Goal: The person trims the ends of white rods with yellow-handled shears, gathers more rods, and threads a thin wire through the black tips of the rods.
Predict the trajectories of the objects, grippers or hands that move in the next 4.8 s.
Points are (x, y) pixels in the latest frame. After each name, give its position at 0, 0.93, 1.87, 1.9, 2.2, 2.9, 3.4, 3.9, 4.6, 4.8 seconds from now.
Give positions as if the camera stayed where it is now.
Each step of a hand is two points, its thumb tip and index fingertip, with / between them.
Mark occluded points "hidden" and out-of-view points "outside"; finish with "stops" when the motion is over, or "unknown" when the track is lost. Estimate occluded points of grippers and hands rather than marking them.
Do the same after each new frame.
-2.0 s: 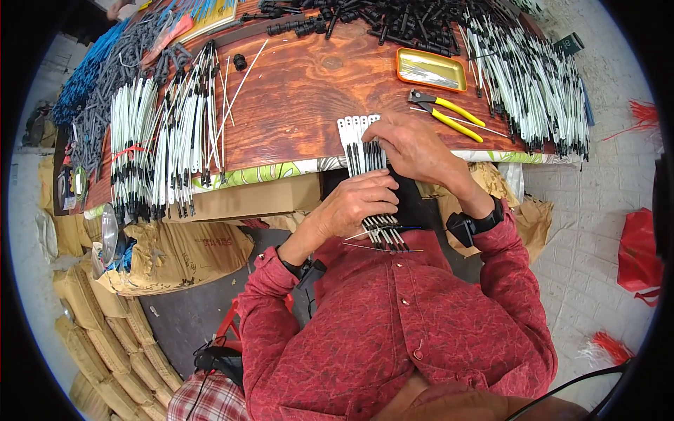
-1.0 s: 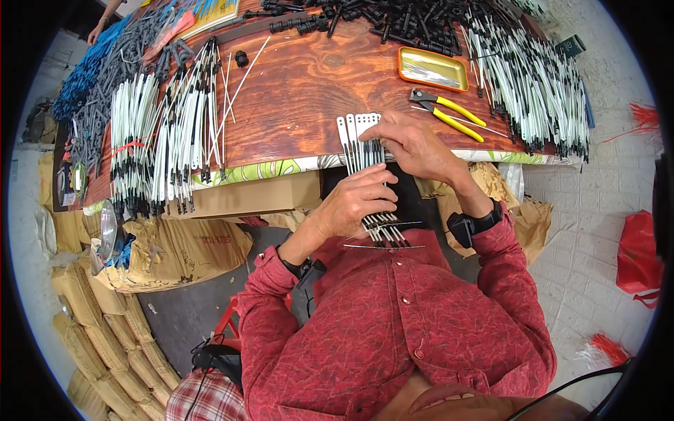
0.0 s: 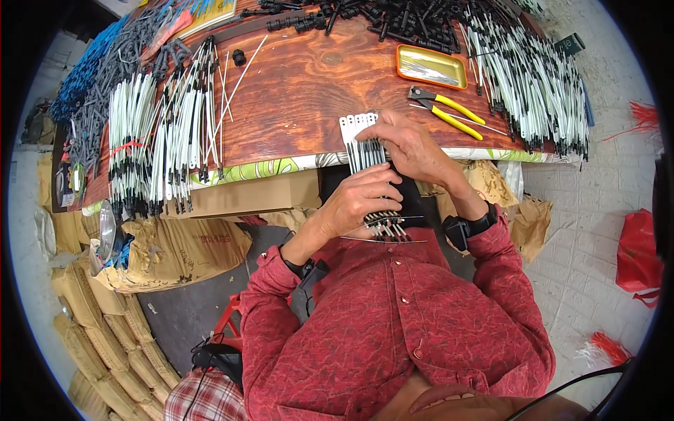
left hand: (388, 223)/(397, 206) (388, 223)/(400, 206) (377, 220)/(392, 205) (377, 219)/(392, 205) (373, 222)/(390, 206) (370, 226)/(387, 209) unknown
right hand: (389, 140)/(366, 136) (382, 146)/(362, 138) (381, 154)/(361, 141) (381, 154)/(361, 141) (379, 165)/(361, 145) (376, 149)/(372, 143) (396, 151)/(389, 142) (391, 147)/(384, 136) (358, 151)/(337, 145) (358, 151)/(340, 145)

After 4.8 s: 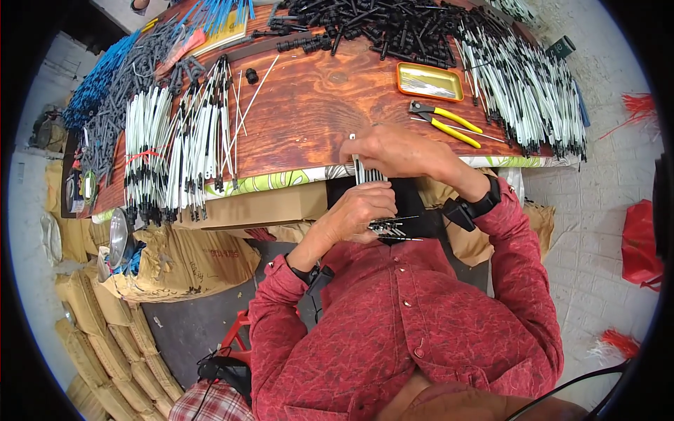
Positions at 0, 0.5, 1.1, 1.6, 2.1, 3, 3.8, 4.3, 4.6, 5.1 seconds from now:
bundle of white rods with black tips, threaded with thin wire: (372, 184) (364, 180) (364, 209) (371, 210) (377, 201) (380, 204) (377, 203) stops
left hand: (380, 232)/(392, 215) (385, 224)/(390, 215) (386, 202)/(388, 190) (381, 204)/(376, 188) (367, 194)/(358, 165) (377, 152)/(386, 156) (374, 148)/(382, 153) (382, 158)/(387, 164) (383, 158)/(389, 164) (378, 156)/(384, 162)
right hand: (365, 163)/(349, 158) (388, 171)/(377, 164) (392, 212)/(357, 209) (354, 189)/(343, 181) (360, 175)/(349, 174) (403, 188)/(348, 180) (366, 174)/(349, 176) (372, 186)/(353, 174) (366, 193)/(350, 183) (365, 194)/(348, 191)

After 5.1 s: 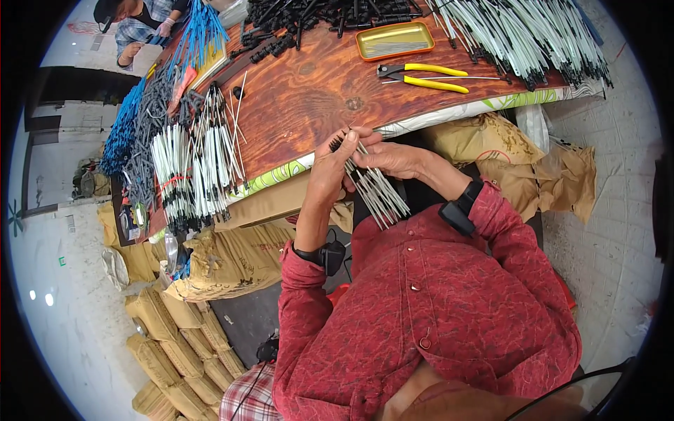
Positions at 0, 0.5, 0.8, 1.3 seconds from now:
right hand: (353, 170)/(342, 169) (353, 155)/(341, 155) (361, 157)/(345, 145) (350, 169)/(338, 160)

